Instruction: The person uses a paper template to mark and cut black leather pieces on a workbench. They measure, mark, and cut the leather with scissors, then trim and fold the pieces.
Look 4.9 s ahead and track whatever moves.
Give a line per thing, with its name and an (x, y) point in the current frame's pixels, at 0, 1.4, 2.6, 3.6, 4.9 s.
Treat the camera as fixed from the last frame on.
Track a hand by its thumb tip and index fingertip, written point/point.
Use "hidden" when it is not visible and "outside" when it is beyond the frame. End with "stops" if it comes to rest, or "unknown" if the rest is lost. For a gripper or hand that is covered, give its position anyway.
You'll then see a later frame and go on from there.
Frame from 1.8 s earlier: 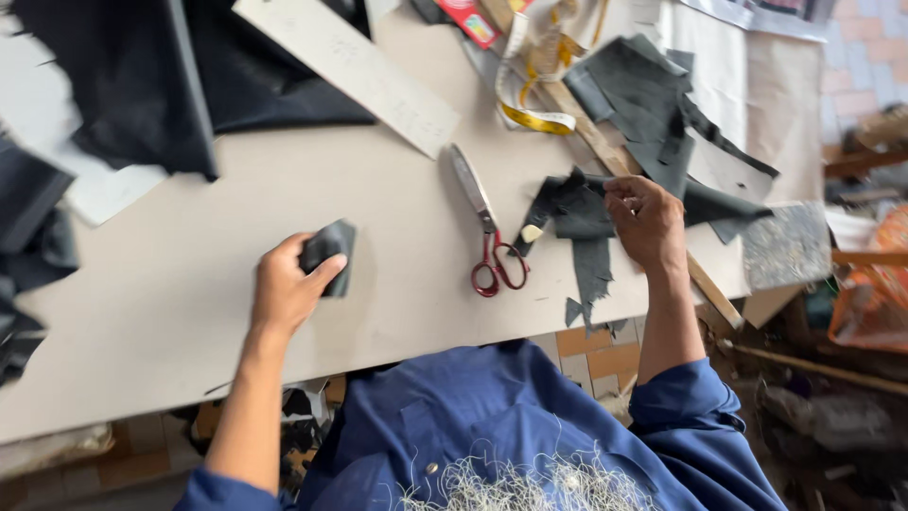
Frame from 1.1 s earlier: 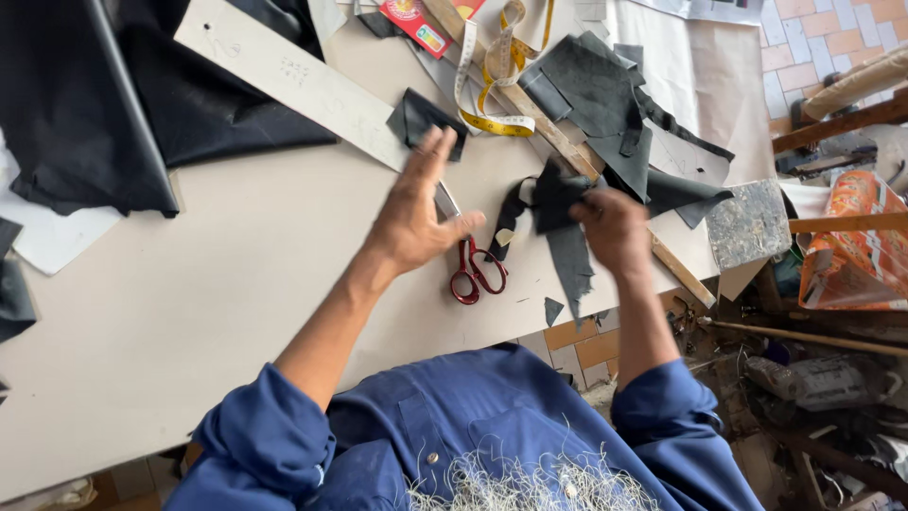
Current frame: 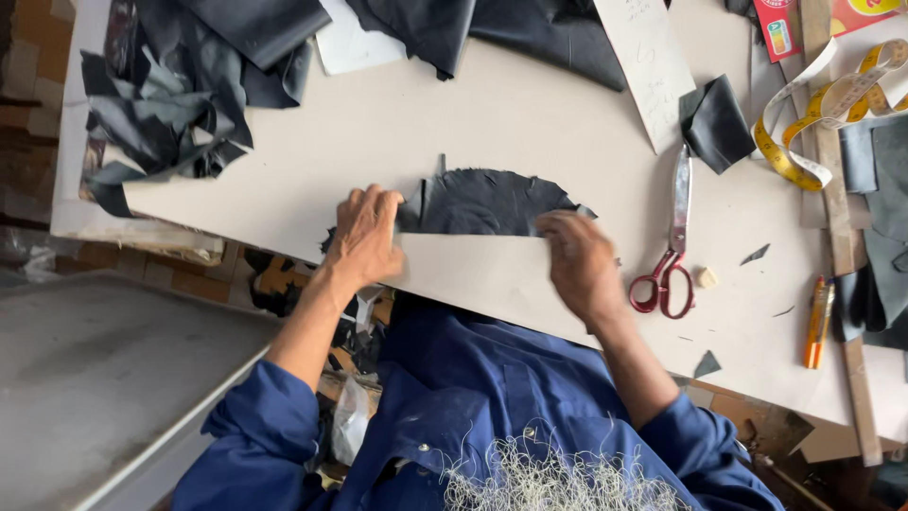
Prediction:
red-handled scissors: (674, 248) (674, 178) (546, 272) (392, 255) (511, 329)
curved ragged-edged leather piece: (482, 204) (477, 200) (464, 198) (457, 181) (435, 146)
left hand: (388, 243)/(394, 204) (375, 207)/(370, 176) (353, 216)/(347, 192) (340, 205)/(346, 197) (450, 165)/(436, 109)
right hand: (554, 233)/(546, 223) (637, 205)/(669, 199) (547, 300)/(535, 320) (387, 304)/(397, 318) (504, 367)/(510, 384)

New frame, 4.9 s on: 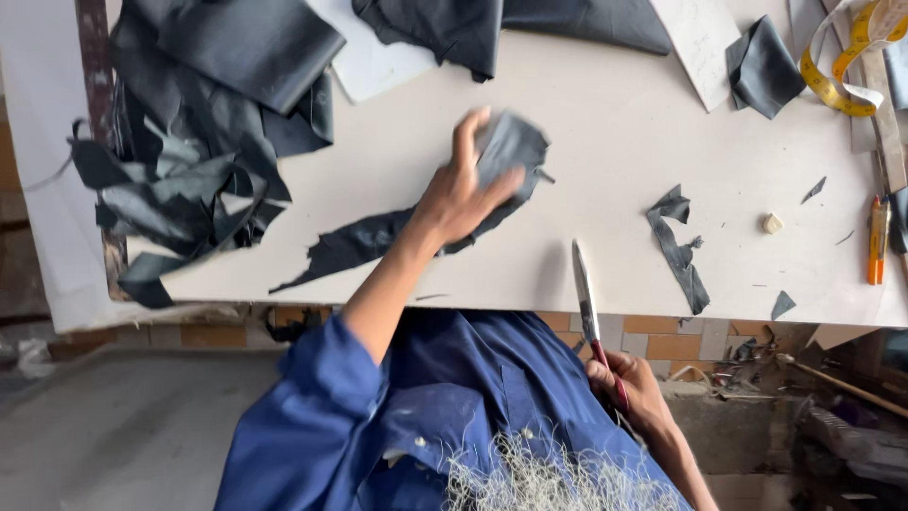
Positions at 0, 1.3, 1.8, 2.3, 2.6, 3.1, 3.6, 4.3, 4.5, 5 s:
red-handled scissors: (592, 329) (549, 303) (547, 307) (560, 271) (585, 231) (568, 233) (608, 270) (744, 235) stops
curved ragged-edged leather piece: (506, 163) (513, 189) (513, 203) (530, 222) (541, 229) (529, 246) hidden hidden hidden hidden
small jagged leather offcut: (677, 248) (677, 248) (677, 248) (677, 248) (677, 248) (677, 248) (677, 248) (648, 262) (598, 210) hidden
left hand: (520, 178)/(492, 118) (514, 272)/(513, 212) (510, 280)/(507, 209) (522, 302)/(522, 217) (524, 315)/(527, 220) (516, 320)/(517, 230) (332, 126)/(215, 5) (610, 249)/(621, 235) (538, 210)/(536, 205) (492, 187)/(474, 170)
right hand: (590, 368)/(593, 381) (544, 344)/(543, 349) (534, 339)/(537, 351) (556, 295)/(546, 313) (571, 259)/(573, 279) (544, 250)/(554, 277) (588, 297)/(591, 308) (802, 259)/(826, 239) (887, 243)/outside outside

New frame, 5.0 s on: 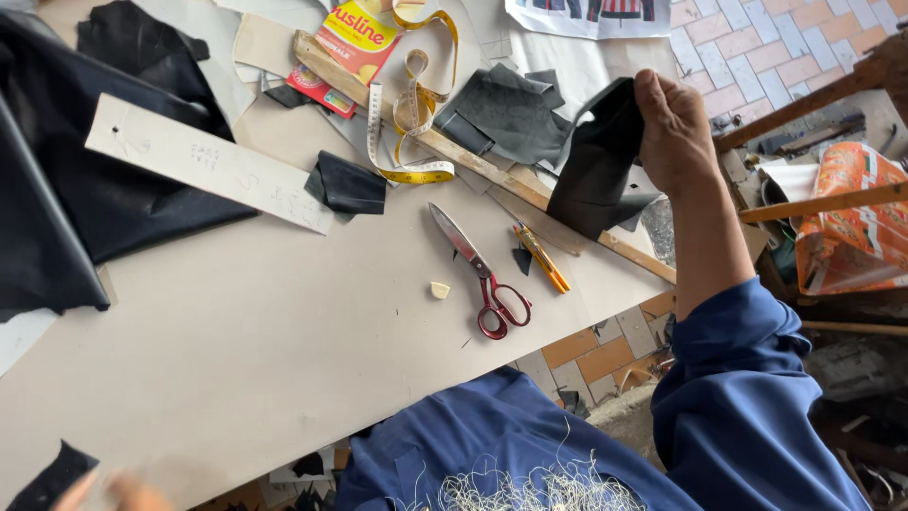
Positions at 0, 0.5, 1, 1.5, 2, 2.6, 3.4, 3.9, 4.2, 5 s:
long plain black leather strip: (599, 159) (431, 346) (428, 307) (463, 299) (467, 298) (412, 282) stops
chalk-marked black leather strip: (468, 128) (468, 128) (468, 128) (468, 128) (508, 120) (490, 145) (441, 292) (462, 276) (490, 266) (417, 304)
rounded dark leather scrap: (514, 111) (514, 111) (514, 111) (624, 100) (598, 96) stops
left hand: (184, 391)/(159, 389) (344, 345)/(342, 334) (277, 348)/(262, 325) (298, 348)/(286, 336) (325, 323)/(317, 308) (460, 283)/(450, 246) (294, 352)/(279, 355) (296, 359)/(284, 347) (286, 371)/(271, 367) (218, 403)/(190, 397)
right hand: (641, 74)/(619, 106) (515, 371)/(490, 317) (585, 222)/(596, 195) (634, 103)/(632, 101) (543, 78)/(545, 73) (495, 94)/(479, 87) (615, 222)/(601, 216) (637, 199)/(634, 193) (648, 168)/(636, 162) (630, 191)/(644, 187)

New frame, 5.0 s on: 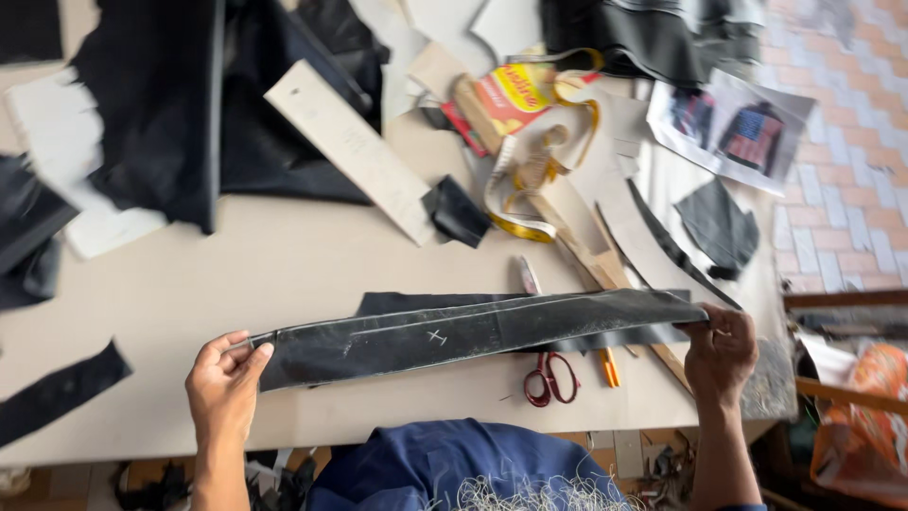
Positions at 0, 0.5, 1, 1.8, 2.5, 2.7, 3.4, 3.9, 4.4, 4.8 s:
curved ragged-edged leather piece: hidden hidden hidden (42, 239) (42, 239) (42, 239) (42, 239) (42, 239) (56, 245) (199, 372)
chalk-marked black leather strip: (475, 332) (524, 269) (553, 176) stops
wide rectangular black leather piece: hidden hidden outside (121, 300) (360, 323) (360, 332) (689, 103) hidden hidden hidden
left hand: (270, 346)/(249, 331) (320, 254)/(301, 231) (285, 291)/(271, 276) (147, 319)/(141, 324) (340, 308)/(337, 298) (333, 290)/(330, 282) (288, 341)/(277, 331) (183, 333)/(167, 325) (57, 255)/(59, 245) (216, 383)/(220, 367)
right hand: (696, 312)/(711, 313) (784, 269)/(782, 261) unknown

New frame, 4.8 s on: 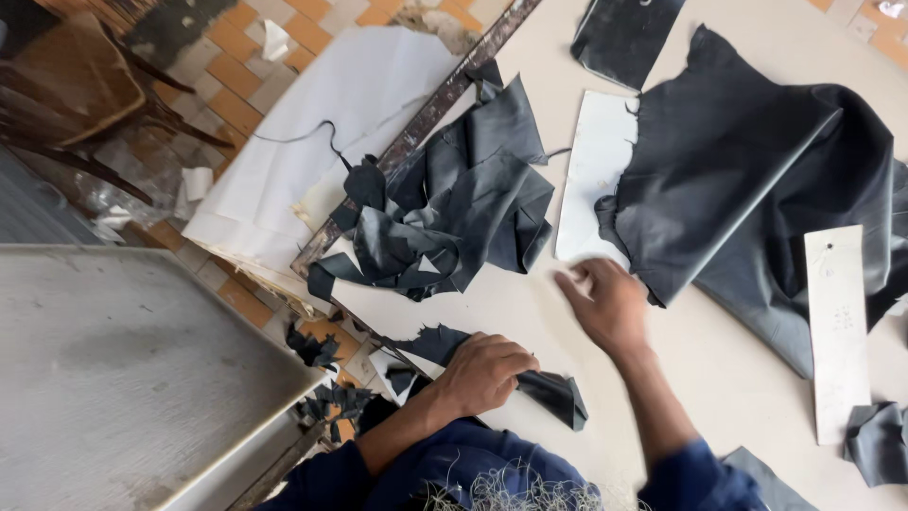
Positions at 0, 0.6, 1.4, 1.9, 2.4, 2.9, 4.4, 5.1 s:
curved ragged-edged leather piece: (550, 395) (546, 394) (529, 399) (507, 316) (537, 372) stops
long plain black leather strip: (752, 480) (752, 480) (752, 480) (752, 480) outside outside outside outside
large irregular leather piece with long tail: (490, 199) (647, 314) (735, 340) (723, 397) (717, 396) (697, 400) (689, 445) (712, 473)
left hand: (513, 375)/(531, 371) (495, 367)/(518, 347) (735, 446)/(730, 432) (495, 315)/(509, 306) (609, 343)/(653, 340) (618, 367)/(623, 337) (666, 414)/(659, 398) (622, 430)/(641, 397)
right hand: (565, 289)/(578, 280) (768, 421)/(753, 420) (701, 434)/(725, 382) (761, 497)/(762, 484) outside/(767, 510) outside outside outside

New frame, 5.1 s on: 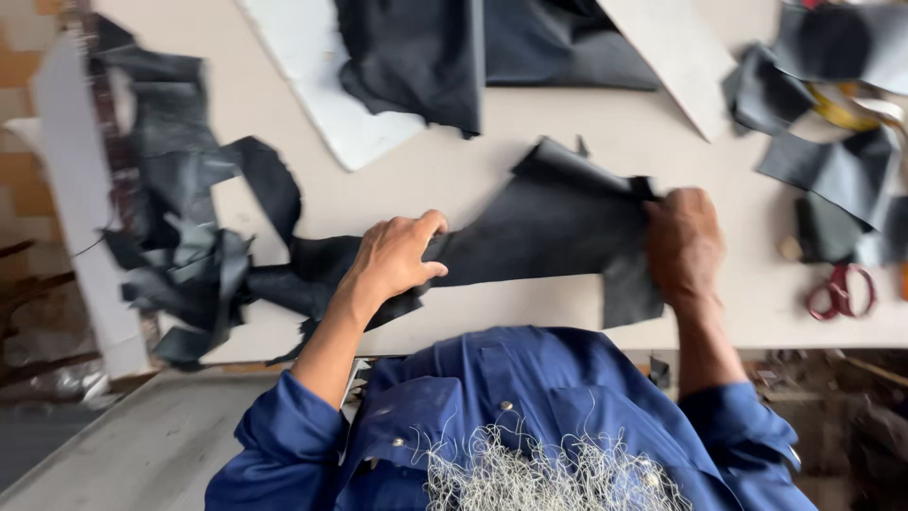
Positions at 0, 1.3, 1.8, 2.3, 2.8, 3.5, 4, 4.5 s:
large irregular leather piece with long tail: (546, 227) (570, 221) (550, 232) (577, 225) (522, 219) (540, 227) (528, 227) (532, 227)
left hand: (441, 268)/(435, 229) (295, 277)/(252, 272) (258, 262)/(229, 247) (463, 236)/(450, 229) (459, 232)/(433, 240) (473, 256)/(476, 253) (416, 232)/(417, 207) (123, 134)/(141, 118)
right hand: (655, 204)/(671, 208) (647, 202)/(685, 152) (606, 233)/(625, 191) (473, 277)/(460, 256) (533, 264)/(533, 220) (550, 192)/(556, 173) (554, 192)/(564, 166) (587, 204)/(604, 162)

